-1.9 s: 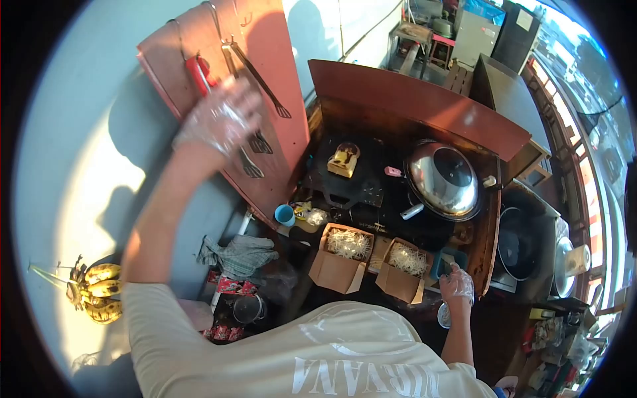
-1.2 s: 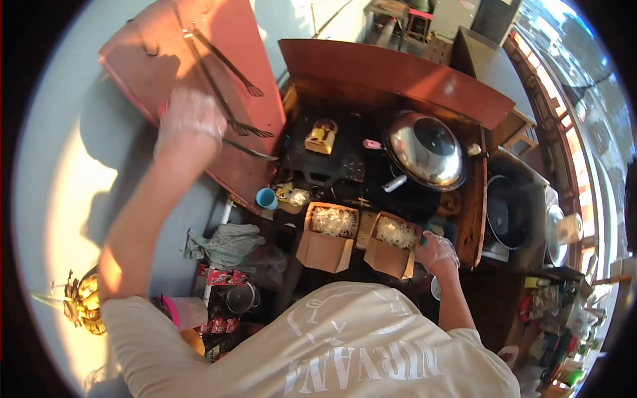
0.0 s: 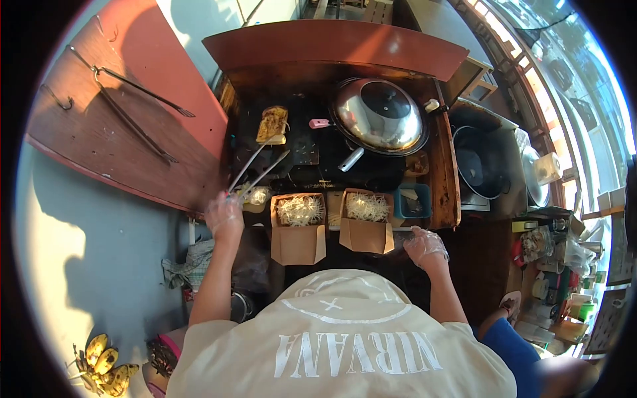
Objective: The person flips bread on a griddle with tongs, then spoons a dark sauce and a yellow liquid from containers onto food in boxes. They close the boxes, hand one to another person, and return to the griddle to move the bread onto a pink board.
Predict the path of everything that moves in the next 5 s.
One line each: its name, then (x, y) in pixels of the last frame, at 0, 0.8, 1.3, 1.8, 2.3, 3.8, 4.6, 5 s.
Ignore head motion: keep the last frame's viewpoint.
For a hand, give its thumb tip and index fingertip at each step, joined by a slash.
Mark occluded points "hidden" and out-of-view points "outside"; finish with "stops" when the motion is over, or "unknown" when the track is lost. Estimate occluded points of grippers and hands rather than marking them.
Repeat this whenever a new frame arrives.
metal tongs with red handle: (249, 177) (262, 152) (245, 162) (259, 177) (264, 159) (263, 145) (265, 151) (262, 159)
toasted bread sandwich: (273, 125) (268, 117) (279, 129) (276, 129) (279, 127) (284, 126) stops
left hand: (236, 203)/(234, 195) (260, 170)/(262, 173) (230, 186)/(225, 170) (249, 203)/(246, 195) (261, 175)/(266, 171) (268, 167)/(269, 164) (267, 173)/(268, 170) (259, 180)/(260, 174)
right hand: (410, 240)/(416, 231) (407, 253)/(415, 242) (406, 249)/(414, 237) (405, 242)/(411, 231) (411, 242)/(416, 236) (417, 249)/(422, 236) stops

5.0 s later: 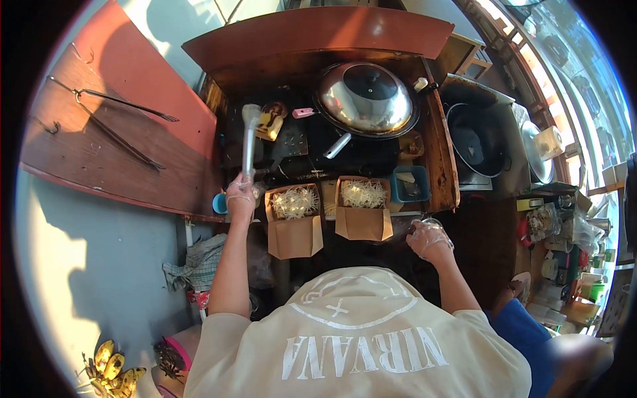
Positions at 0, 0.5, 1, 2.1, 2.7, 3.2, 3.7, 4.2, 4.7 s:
metal tongs with red handle: (248, 155) (243, 142) (240, 133) (245, 146) (257, 144) (265, 153) (264, 140) (266, 144) (237, 147)
left hand: (247, 176)/(248, 170) (250, 163)/(250, 158) (245, 152)/(242, 148) (246, 168)/(245, 162) (260, 164)/(260, 158) (261, 177)/(260, 167) (257, 154)/(255, 148) (259, 159)/(258, 153) (240, 169)/(241, 164)

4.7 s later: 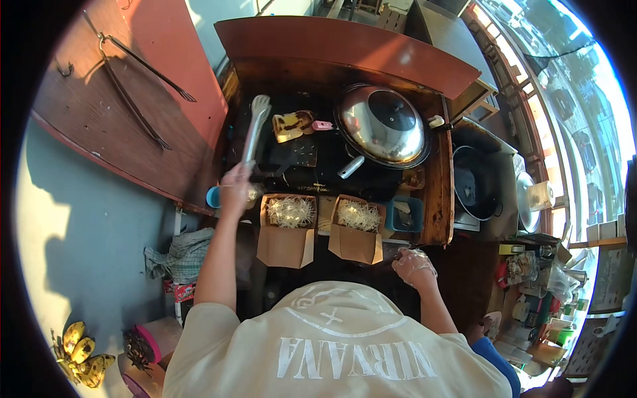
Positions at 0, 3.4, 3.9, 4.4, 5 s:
metal tongs with red handle: (250, 144) hidden hidden hidden (128, 151)

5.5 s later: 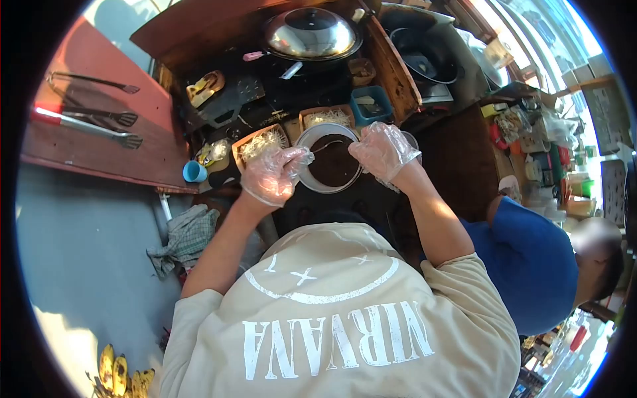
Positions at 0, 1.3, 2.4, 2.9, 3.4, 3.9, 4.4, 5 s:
clear plastic jug of dark topping: (328, 158) (305, 145) (337, 156) (343, 158) (348, 160) (343, 158) (350, 151) (370, 149)
long metal spoon: (320, 149) (277, 149) (227, 150) (227, 157) (225, 153) (316, 150) (324, 146) (310, 103)
left hand: (296, 162)/(301, 150) (250, 151)/(257, 159) (210, 157)/(217, 161) (214, 163)/(217, 164) (218, 163)/(217, 160) (292, 152)/(291, 146) (301, 137)/(304, 140) (292, 95)/(294, 103)
right hand: (359, 156)/(367, 155) (331, 142)/(335, 141) (361, 158)/(365, 161) (367, 156)/(372, 164) (372, 158)/(376, 167) (369, 161)/(375, 162) (375, 155)/(381, 155) (395, 157)/(398, 160)

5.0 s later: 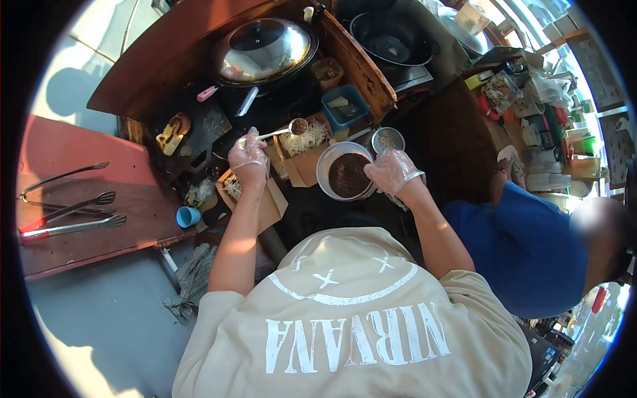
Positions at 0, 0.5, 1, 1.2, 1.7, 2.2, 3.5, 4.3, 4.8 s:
clear plastic jug of dark topping: (345, 171) (364, 181) (368, 187) (368, 189) (364, 180) (433, 129) (516, 113) (512, 114) hidden
long metal spoon: (274, 133) (266, 136) (280, 129) (267, 135) (282, 152) hidden hidden (514, 101) hidden
white tub of yellow liquid: hidden hidden hidden hidden hidden hidden (537, 128) (532, 136) (553, 126)
green plastic spoon: hidden hidden hidden hidden hidden hidden hidden (531, 135) (553, 125)
left hand: (252, 131)/(257, 137) (251, 135)/(255, 140) (265, 129)/(264, 135) (253, 135)/(258, 140) (255, 154)/(260, 156) (366, 149)/(344, 107) (325, 158)/(319, 149) (315, 180)/(301, 170) (332, 170)/(326, 163)
right hand: (374, 175)/(378, 176) (388, 180)/(396, 186) (391, 193)/(399, 197) (391, 195)/(397, 199) (390, 190)/(393, 197) (479, 143)/(471, 147) (526, 111)/(523, 111) (536, 138)/(531, 136) (554, 130)/(551, 127)

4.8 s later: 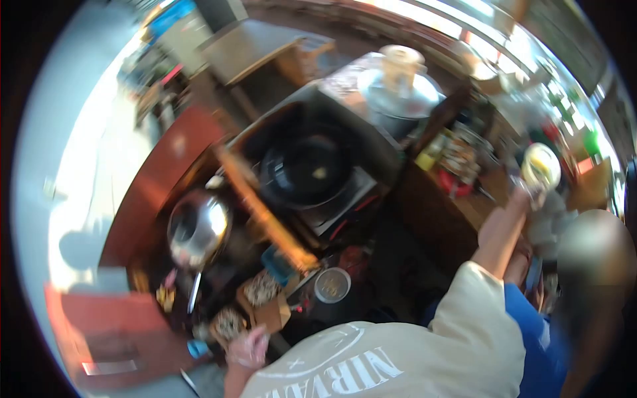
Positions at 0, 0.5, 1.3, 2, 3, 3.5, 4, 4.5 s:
metal tongs with red handle: (110, 367) (110, 367) (110, 366) (171, 343) (174, 329) (158, 356) (110, 364) (112, 373)
toasted bread sandwich: (165, 297) (165, 297) (165, 297) (165, 297) (175, 305) (172, 313) stops
white tub of yellow liquid: (540, 167) (245, 331) (225, 375) (234, 365) (261, 358) (252, 350) (239, 362) (221, 369)
green plastic spoon: (539, 168) (255, 324) (235, 371) (242, 363) (267, 357) (260, 348) (249, 358) (230, 365)
left hand: (262, 341)/(259, 333) (199, 378)/(194, 373) (101, 369)/(103, 369) (174, 358)/(177, 357) (173, 339)/(170, 339) (179, 379)/(175, 375) (92, 369)/(89, 362) (136, 382)/(131, 374)
right hand: (542, 176)/(538, 171) (273, 341)/(272, 324) (241, 371)/(242, 369) (249, 362)/(250, 360) (274, 361)/(275, 354) (267, 349)/(268, 342) (253, 359)/(254, 350) (236, 365)/(237, 360)

